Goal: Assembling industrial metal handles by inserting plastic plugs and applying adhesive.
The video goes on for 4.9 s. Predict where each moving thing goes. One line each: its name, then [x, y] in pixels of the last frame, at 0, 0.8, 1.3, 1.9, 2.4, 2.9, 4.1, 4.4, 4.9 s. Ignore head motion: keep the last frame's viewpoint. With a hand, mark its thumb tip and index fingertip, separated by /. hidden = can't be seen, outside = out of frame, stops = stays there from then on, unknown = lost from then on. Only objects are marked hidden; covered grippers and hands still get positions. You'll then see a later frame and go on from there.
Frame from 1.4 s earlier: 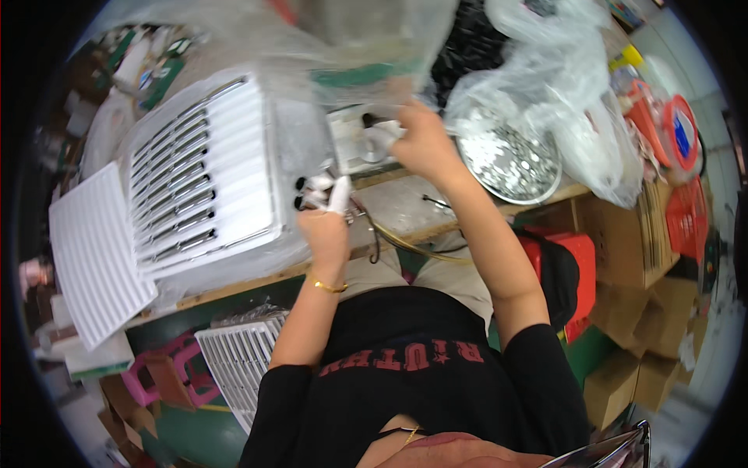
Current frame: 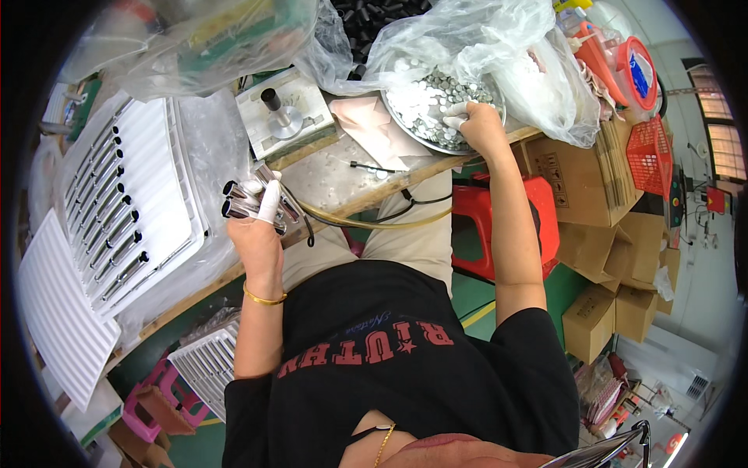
bunch of chrome metal tubes: [252, 198] [297, 132] [298, 131] [294, 181] [306, 137] [310, 149] [225, 148] [255, 116] [260, 171]
chrome metal tube: hidden hidden hidden hidden [331, 56] [303, 79] [275, 90] hidden hidden
left hand: [273, 185]/[268, 179] [312, 144]/[284, 147] [312, 147]/[285, 156] [304, 192]/[296, 178] [280, 158]/[286, 144] [286, 170]/[290, 157] [251, 143]/[238, 131] [273, 111]/[262, 99] [265, 135]/[248, 113]
right hand: [448, 119]/[451, 113] [291, 96]/[291, 85] [287, 96]/[285, 87] [328, 185]/[294, 168] [309, 82]/[309, 66] [300, 96]/[295, 76] [292, 107]/[284, 91] [287, 120]/[284, 105] [353, 31]/[357, 21]

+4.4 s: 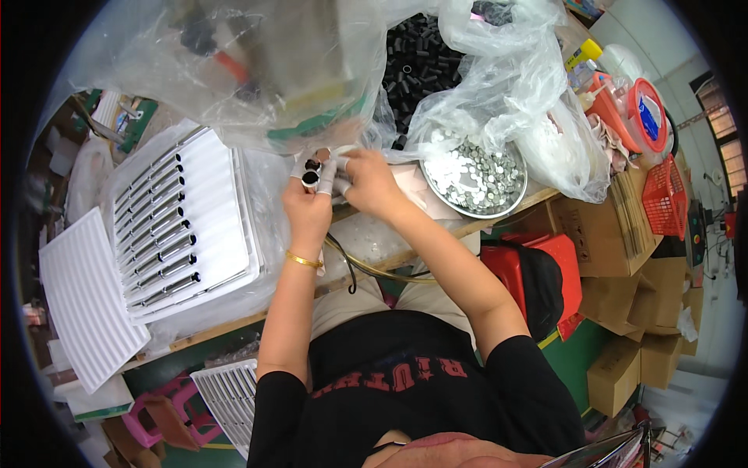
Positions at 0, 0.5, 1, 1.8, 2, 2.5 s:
bunch of chrome metal tubes: [313, 171] [323, 220] [322, 228] [320, 234] [324, 231] [348, 191]
left hand: [329, 169]/[320, 157] [329, 191]/[318, 172] [332, 223]/[330, 221] [336, 228]/[332, 215] [335, 224]/[332, 212] [361, 197]/[343, 192]
right hand: [340, 178]/[338, 164] [396, 98]/[399, 89] [333, 167]/[336, 144] [465, 181]/[466, 178] [460, 183]/[463, 180] [453, 178]/[452, 169]

